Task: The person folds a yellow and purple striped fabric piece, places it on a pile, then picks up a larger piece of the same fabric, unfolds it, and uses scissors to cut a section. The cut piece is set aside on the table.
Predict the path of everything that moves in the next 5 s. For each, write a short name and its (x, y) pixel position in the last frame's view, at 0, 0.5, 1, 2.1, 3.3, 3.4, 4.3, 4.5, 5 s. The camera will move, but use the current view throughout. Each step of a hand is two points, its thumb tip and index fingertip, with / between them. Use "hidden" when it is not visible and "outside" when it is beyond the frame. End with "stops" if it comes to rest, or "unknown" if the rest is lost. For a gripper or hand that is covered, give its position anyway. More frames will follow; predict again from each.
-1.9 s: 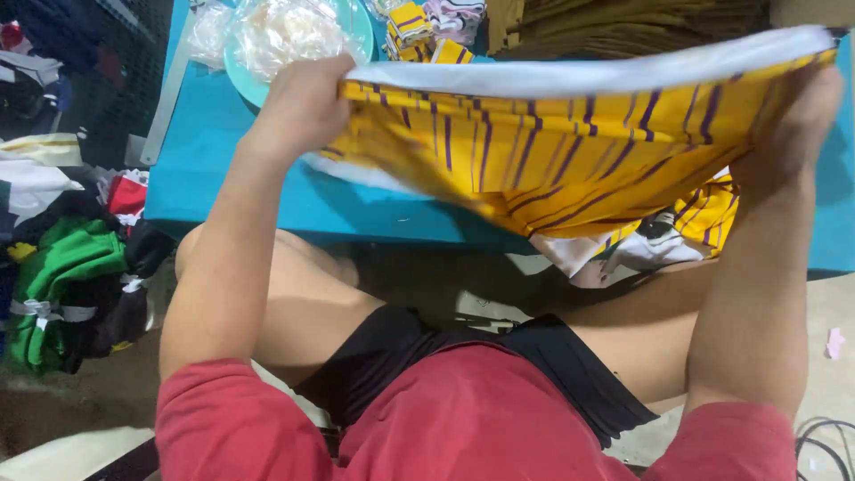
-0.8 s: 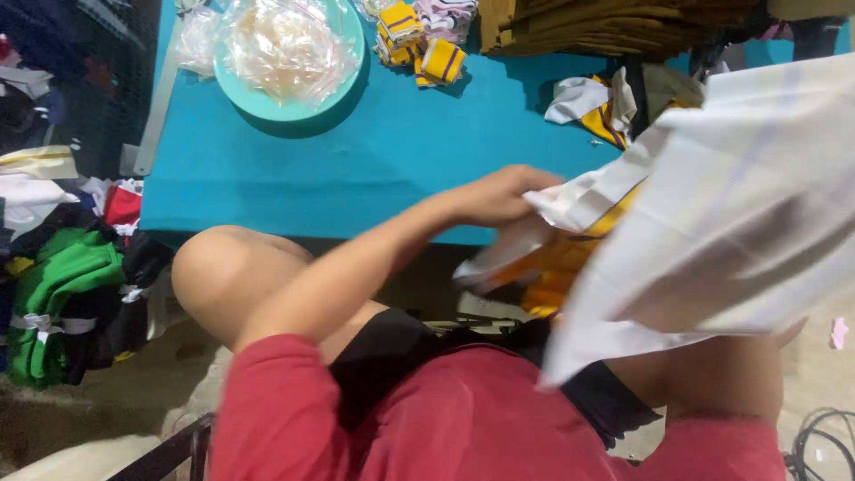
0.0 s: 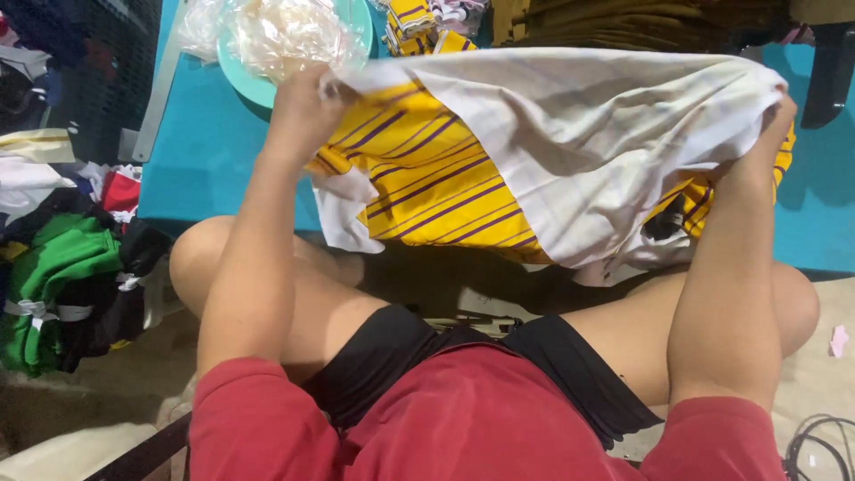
yellow and purple striped fabric with white back: (534, 154) (503, 164) (501, 160) (521, 169) (470, 180) (481, 174) (586, 173) (600, 187) (556, 188)
left hand: (342, 90)/(333, 105) (338, 90)/(340, 105) (325, 89)/(329, 90) (359, 142)/(328, 156) (345, 69)/(363, 84) (366, 77)/(387, 93) (465, 173)/(492, 152) (491, 220)/(493, 199) (435, 165)/(445, 155)
right hand: (754, 98)/(758, 81) (663, 118)/(687, 89) (606, 154)/(593, 136) (767, 77)/(748, 95) (582, 189)/(588, 174) (612, 150)/(607, 134) (750, 103)/(799, 82) (802, 102)/(776, 108) (681, 169)/(653, 147)

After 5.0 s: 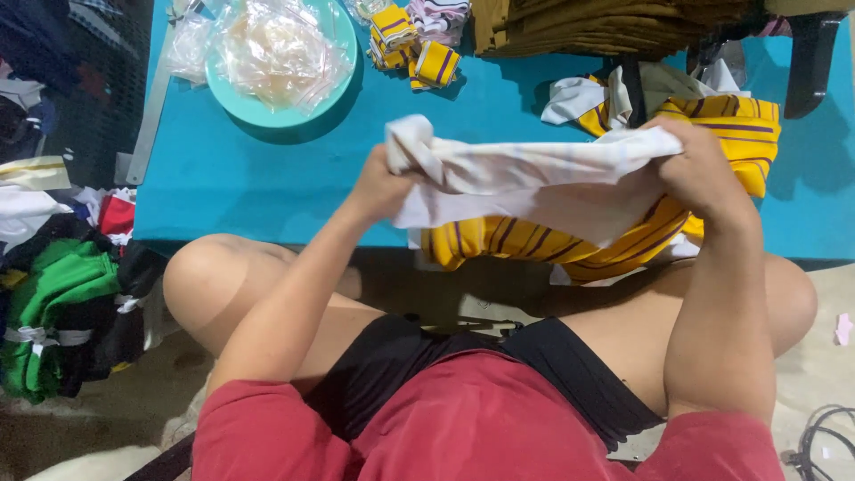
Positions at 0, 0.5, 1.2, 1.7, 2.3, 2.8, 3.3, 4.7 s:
yellow and purple striped fabric with white back: (541, 194) (519, 237) (510, 184) (491, 183) (519, 143) (592, 171) (551, 179) (622, 169)
large black tailor's scissors: (635, 96) (635, 96) (635, 96) hidden hidden hidden hidden (654, 97)
left hand: (420, 177)/(430, 167) (392, 264)/(398, 246) (375, 181)/(398, 144) (351, 175)/(356, 169) (382, 101)/(386, 105) (451, 159)/(438, 170) (449, 127)/(439, 128) (630, 84)/(602, 98)
right hand: (663, 170)/(634, 149) (621, 220)/(620, 225) (619, 233)/(603, 176) (665, 159)/(635, 149) (660, 72)/(670, 53) (706, 139)/(708, 122) (657, 164)/(659, 156) (623, 169)/(643, 138)

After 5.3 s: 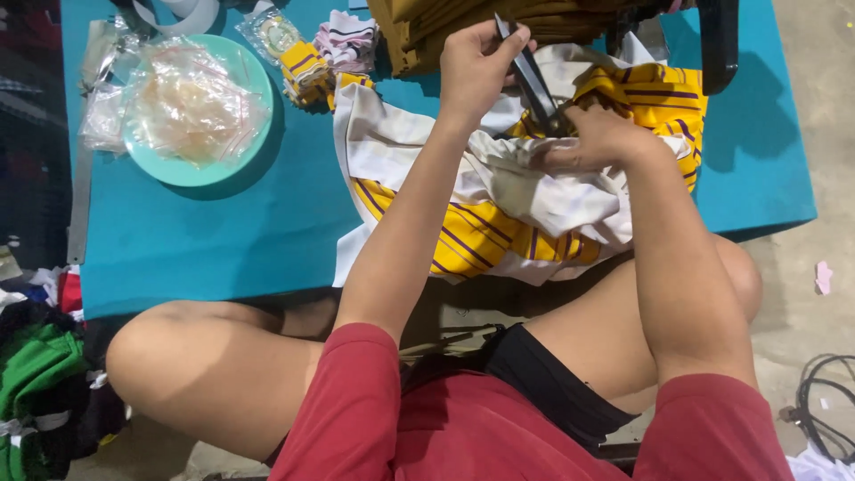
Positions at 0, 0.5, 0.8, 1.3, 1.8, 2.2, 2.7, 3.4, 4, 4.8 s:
yellow and purple striped fabric with white back: (501, 194) (490, 165) (505, 151) (479, 204) (479, 204) (479, 204) (501, 144) (475, 194) (474, 146) (487, 146)
large black tailor's scissors: (537, 91) (498, 53) (467, 24) (393, 133) (479, 128) (511, 119) (599, 90) (588, 111) (617, 71) (618, 69)
left hand: (525, 31)/(529, 40) (444, 3)/outside (308, 9)/outside (313, 29)/(338, 48) (453, 32)/(452, 64) (479, 12)/(470, 45) (472, 164)/(484, 133) (403, 233)/(388, 240) (401, 62)/(397, 51) (434, 106)/(429, 71)
right hand: (534, 164)/(564, 111) (599, 126)/(598, 132) (610, 94)/(625, 89) (476, 157)/(494, 122) (463, 189)/(511, 134) (495, 192)/(524, 115) (572, 160)/(608, 111) (619, 184)/(620, 120) (570, 105)/(613, 74) (573, 92)/(621, 65)

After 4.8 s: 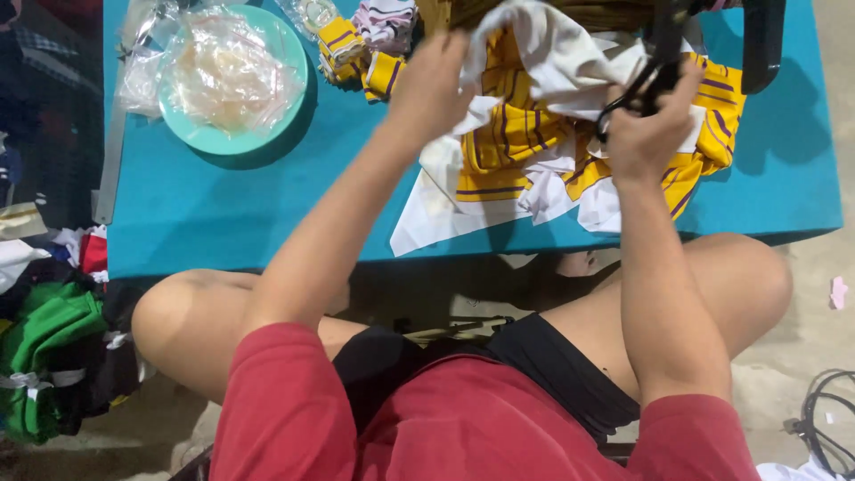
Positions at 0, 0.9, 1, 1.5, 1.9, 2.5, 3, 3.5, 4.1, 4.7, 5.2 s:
yellow and purple striped fabric with white back: (528, 127) (510, 152) (506, 152) (485, 152) (475, 122) (476, 136) (474, 143) (473, 146) (474, 144) (473, 136) (465, 147)
large black tailor's scissors: (661, 60) (591, 68) (590, 68) (531, 99) (562, 74) (522, 119) (563, 107) (543, 126) (527, 125) (566, 108) (531, 121)
left hand: (470, 89)/(468, 53) (432, 151)/(434, 159) (407, 114)/(409, 128) (401, 169)/(409, 160) (458, 175)/(420, 173) (412, 212)/(398, 202) (426, 235)/(383, 170) (424, 212)/(400, 160) (412, 240)/(423, 208) (404, 211)/(389, 163) (399, 226)/(399, 183)
right hand: (612, 82)/(665, 56) (573, 123)/(601, 85) (555, 125)/(603, 90) (523, 156)/(549, 118) (532, 128)/(565, 100) (526, 170)/(547, 137) (581, 168)/(580, 121) (522, 185)/(556, 147) (543, 177)/(556, 141) (555, 164)/(580, 133) (534, 174)/(555, 142)

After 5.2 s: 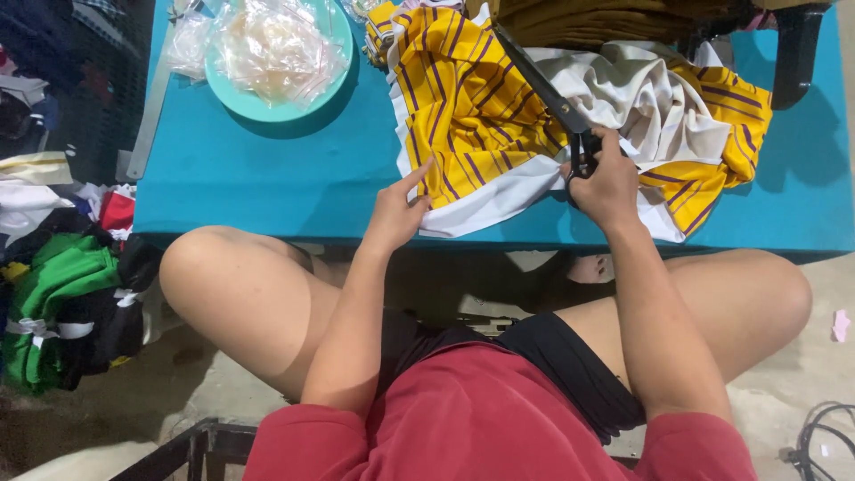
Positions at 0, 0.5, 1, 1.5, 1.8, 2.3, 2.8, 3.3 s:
large black tailor's scissors: (566, 115) (576, 113) (516, 153) (538, 157) (568, 137) (512, 138) (594, 117) (551, 145)
left hand: (428, 204)/(434, 162) (418, 177)/(439, 162) (430, 207)/(452, 193) (448, 215)/(450, 155) (433, 195)/(449, 165) (438, 194)/(435, 150) (434, 193)/(459, 166) (445, 192)/(453, 184)
right hand: (564, 167)/(588, 137) (559, 163)/(588, 135) (507, 207)/(524, 181) (496, 186)/(520, 174) (516, 167)/(555, 147) (521, 186)/(534, 152) (561, 174)/(595, 139) (574, 190)/(544, 169)

